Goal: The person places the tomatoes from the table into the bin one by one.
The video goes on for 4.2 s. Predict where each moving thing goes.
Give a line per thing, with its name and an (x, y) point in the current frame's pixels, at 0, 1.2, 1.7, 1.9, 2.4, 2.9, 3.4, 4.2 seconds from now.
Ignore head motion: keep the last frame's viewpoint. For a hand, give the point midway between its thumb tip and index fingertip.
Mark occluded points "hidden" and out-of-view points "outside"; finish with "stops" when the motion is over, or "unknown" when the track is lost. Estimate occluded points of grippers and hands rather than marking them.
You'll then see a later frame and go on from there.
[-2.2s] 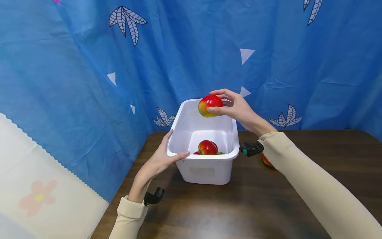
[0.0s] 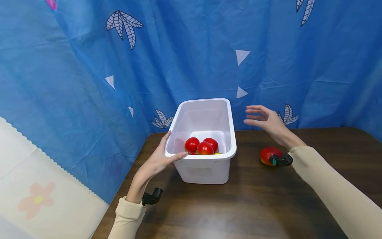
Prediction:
red tomato: (270, 156) (271, 158) (271, 158) (271, 158) (265, 146) (249, 128) (238, 114) (208, 106)
right hand: (248, 113) (269, 153) (269, 154) (269, 154) (262, 141) (249, 123) (238, 109) (208, 99)

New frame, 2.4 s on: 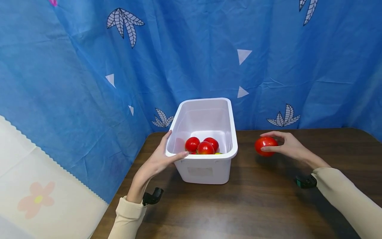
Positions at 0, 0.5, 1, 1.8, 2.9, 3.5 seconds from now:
red tomato: (266, 146) (251, 128) (240, 114) (210, 105) (203, 118) (213, 128)
right hand: (263, 141) (250, 123) (239, 109) (209, 98) (201, 100) (222, 103)

